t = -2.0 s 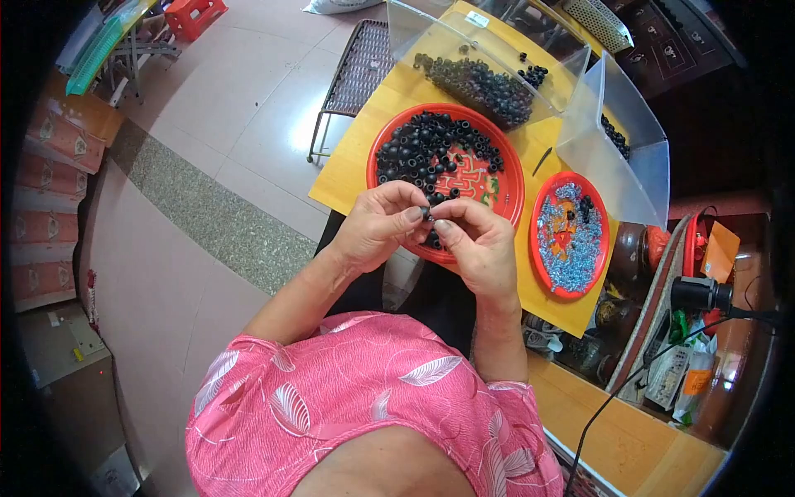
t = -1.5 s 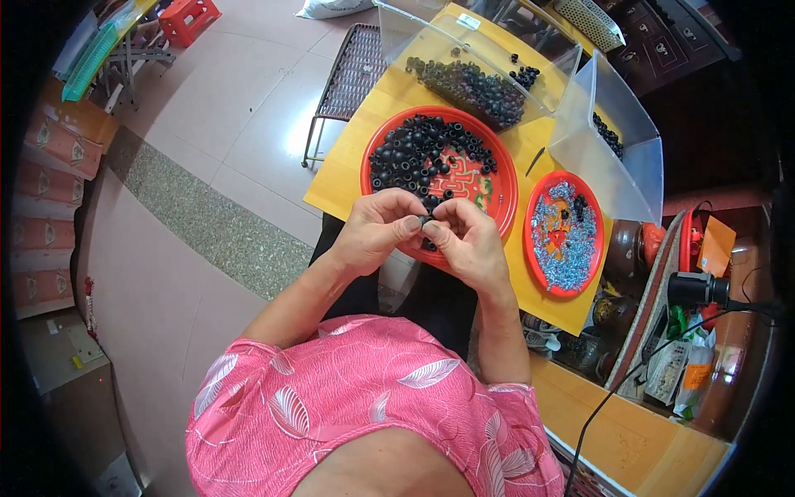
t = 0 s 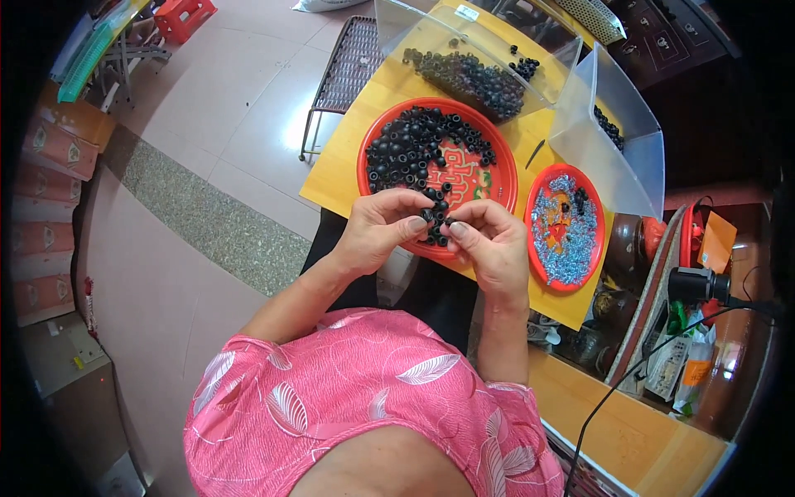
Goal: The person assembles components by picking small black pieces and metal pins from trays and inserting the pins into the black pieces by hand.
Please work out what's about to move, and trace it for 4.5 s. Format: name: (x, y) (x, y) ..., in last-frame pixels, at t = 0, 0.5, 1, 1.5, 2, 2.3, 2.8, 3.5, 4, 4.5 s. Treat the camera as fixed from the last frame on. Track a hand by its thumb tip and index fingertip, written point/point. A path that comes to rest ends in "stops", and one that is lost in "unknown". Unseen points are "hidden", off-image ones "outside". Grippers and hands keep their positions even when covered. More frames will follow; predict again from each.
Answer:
black round hollow bead: (427, 216) (431, 225) (433, 236) (441, 255) (506, 199) hidden hidden hidden hidden hidden
small black plastic insert: (450, 221) (444, 230) (440, 237) hidden hidden hidden hidden hidden hidden hidden
black round hollow bead: hidden hidden hidden hidden hidden hidden hidden (436, 196) (430, 201) (420, 197)
left hand: (423, 223)/(430, 204) (426, 232)/(433, 214) (432, 243)/(435, 228) (440, 264)/(446, 248) (432, 239)/(438, 217) (431, 175)/(437, 163) (437, 164)/(445, 157) (430, 203)/(435, 189) (424, 212)/(429, 193) (414, 202)/(424, 184)
right hand: (455, 224)/(456, 215) (453, 231)/(450, 222) (445, 236)/(436, 226) (454, 255)/(440, 248) (519, 204)/(507, 195) (595, 154)/(579, 150) (506, 213)/(502, 204) (497, 197)/(496, 189) (490, 185)/(486, 174) (461, 192)/(461, 183)

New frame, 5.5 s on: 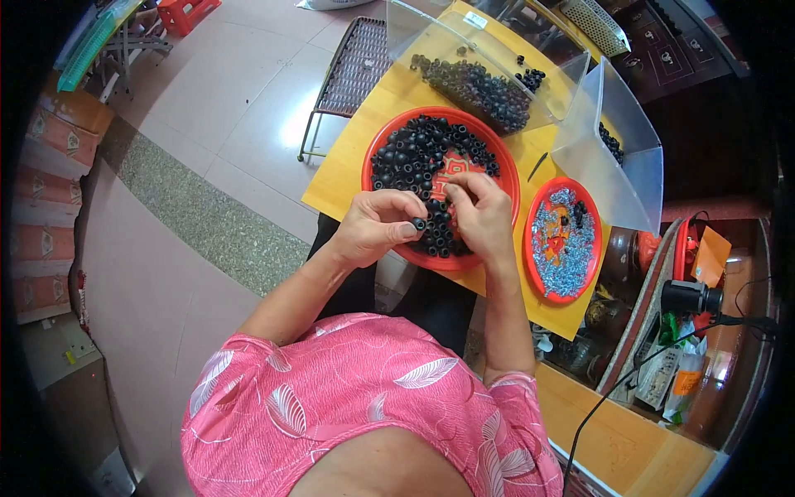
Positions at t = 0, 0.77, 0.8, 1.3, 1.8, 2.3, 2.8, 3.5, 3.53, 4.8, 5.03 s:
black round hollow bead: (420, 225) (410, 221) (410, 221) (414, 214) (433, 210) (434, 218) (436, 226) (435, 228) (436, 228) hidden hidden
small black plastic insert: hidden hidden hidden (448, 189) (465, 215) (451, 229) (441, 233) (441, 232) (441, 232) hidden hidden
left hand: (413, 234)/(419, 220) (400, 230)/(408, 214) (400, 230)/(408, 214) (406, 220)/(413, 206) (424, 213)/(430, 201) (427, 221)/(435, 205) (431, 235)/(439, 220) (434, 235)/(440, 221) (434, 236)/(440, 222) (405, 227)/(408, 207) (410, 212)/(417, 200)
right hand: (451, 188)/(453, 183) (428, 168)/(434, 166) (428, 168)/(434, 166) (449, 195)/(448, 190) (477, 216)/(471, 207) (459, 232)/(456, 223) (447, 237)/(446, 229) (444, 238)/(447, 230) (445, 238)/(447, 230) (614, 163)/(600, 156) (493, 185)/(492, 179)

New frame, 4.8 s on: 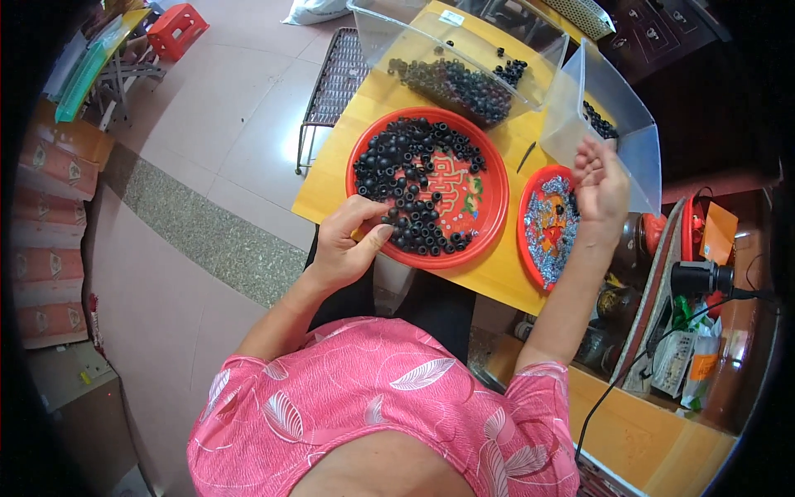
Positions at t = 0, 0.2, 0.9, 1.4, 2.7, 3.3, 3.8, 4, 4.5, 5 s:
black round hollow bead: hidden hidden hidden (438, 195) (434, 217) (423, 223) (423, 224) (421, 225) (418, 236) (404, 215)
small metal pin: hidden hidden hidden (477, 187) (457, 226) (433, 231) (439, 231) (431, 232) hidden hidden
left hand: (388, 229)/(389, 210) (393, 215)/(398, 201) (418, 173)/(421, 167) (441, 198)/(448, 188) (434, 224)/(444, 206) (410, 215)/(429, 211) (410, 214)/(427, 215) (408, 213)/(426, 215) (410, 228)/(423, 231) (391, 210)/(407, 204)
right hand: (599, 141)/(584, 136) (476, 179)/(475, 173) (472, 234)/(473, 229) (483, 190)/(479, 185) (466, 228)/(466, 220) (442, 235)/(442, 228) (446, 234)/(446, 227) (441, 235)/(441, 229) (426, 235)/(431, 227) (423, 175)/(420, 169)

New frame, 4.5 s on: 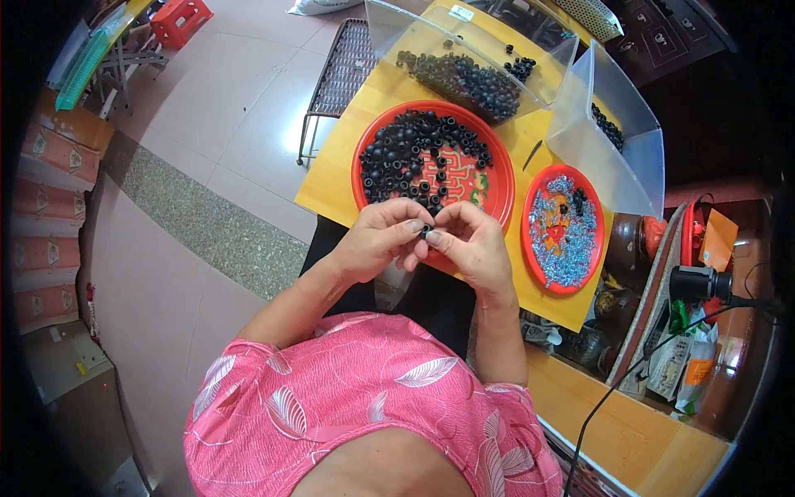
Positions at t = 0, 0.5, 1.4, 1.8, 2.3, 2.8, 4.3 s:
black round hollow bead: (426, 230) (413, 208) (425, 209) (427, 215) (430, 224) (431, 237) (430, 245)
small black plastic insert: hidden hidden (470, 208) (466, 221) (444, 228) (439, 239) (440, 248)
left hand: (418, 222)/(431, 225) (399, 203)/(416, 197) (413, 210)/(426, 197) (421, 223)/(429, 203) (423, 231)/(432, 210) (431, 249)/(437, 232) (431, 258)/(437, 240)
right hand: (434, 230)/(438, 221) (432, 169)/(429, 163) (472, 212)/(470, 200) (473, 220)/(469, 210) (453, 231)/(453, 221) (444, 245)/(446, 234) (447, 250)/(446, 245)

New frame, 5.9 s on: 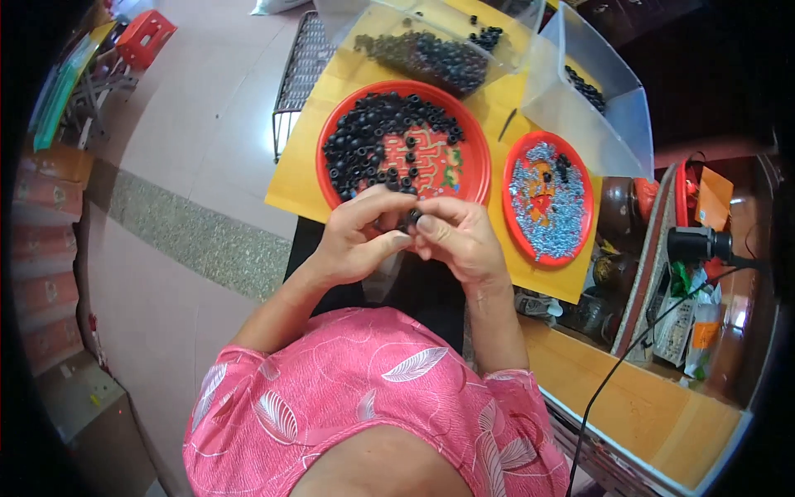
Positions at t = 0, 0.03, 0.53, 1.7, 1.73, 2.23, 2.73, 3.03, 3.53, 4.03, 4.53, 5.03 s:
black round hollow bead: (414, 216) (427, 205) hidden hidden hidden hidden hidden hidden hidden hidden hidden hidden
black round hollow bead: hidden hidden hidden hidden hidden (417, 162) (403, 195) (409, 203) (404, 203) (401, 200) (400, 202) (405, 209)
small metal pin: hidden hidden hidden hidden hidden (439, 183) (417, 196) hidden hidden hidden hidden hidden
small black plastic insert: hidden hidden hidden hidden hidden hidden hidden hidden hidden (434, 198) (426, 205) (414, 212)
left hand: (409, 238)/(418, 211) (406, 238)/(413, 210) (389, 233)/(394, 214) (420, 174)/(417, 171) (420, 173)/(418, 170) (416, 168)/(417, 160) (396, 203)/(400, 183) (404, 214)/(404, 198) (402, 211)/(404, 194) (395, 208)/(399, 186) (392, 208)/(400, 189) (401, 216)/(408, 202)
right hand: (433, 218)/(421, 206) (441, 210)/(430, 196) (512, 160)/(510, 148) (449, 193)/(443, 184) (448, 194)/(443, 185) (446, 189)/(444, 181) (424, 203)/(426, 194) (423, 208)/(426, 199) (422, 210)/(418, 197) (444, 197)/(432, 187) (435, 204)/(431, 194) (422, 214)/(423, 206)

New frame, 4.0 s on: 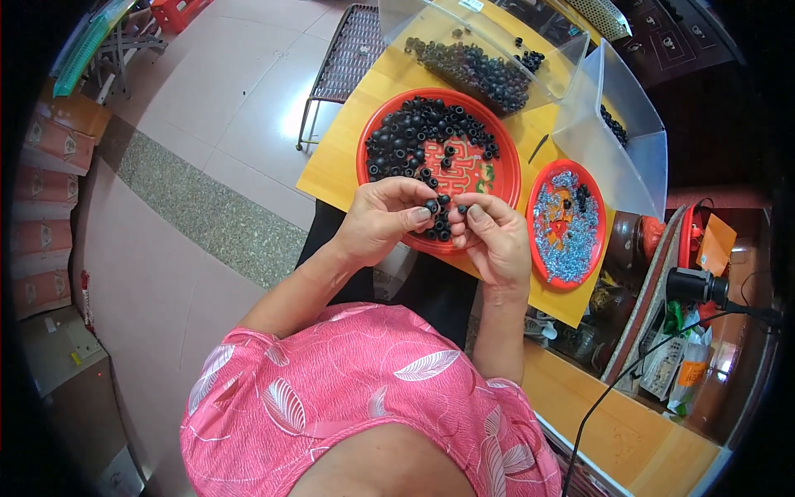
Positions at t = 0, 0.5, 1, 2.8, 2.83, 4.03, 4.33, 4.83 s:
small black plastic insert: (462, 209) (454, 214) (443, 219) hidden hidden hidden hidden hidden
left hand: (425, 214)/(431, 193) (422, 213)/(431, 196) (430, 222)/(438, 209) (402, 221)/(407, 211) stops
right hand: (473, 209)/(461, 198) (463, 215)/(460, 205) (451, 222)/(452, 215) (481, 226)/(480, 219) (478, 226)/(479, 220) (572, 206)/(574, 195) (517, 177)/(522, 159) (494, 189)/(495, 176)

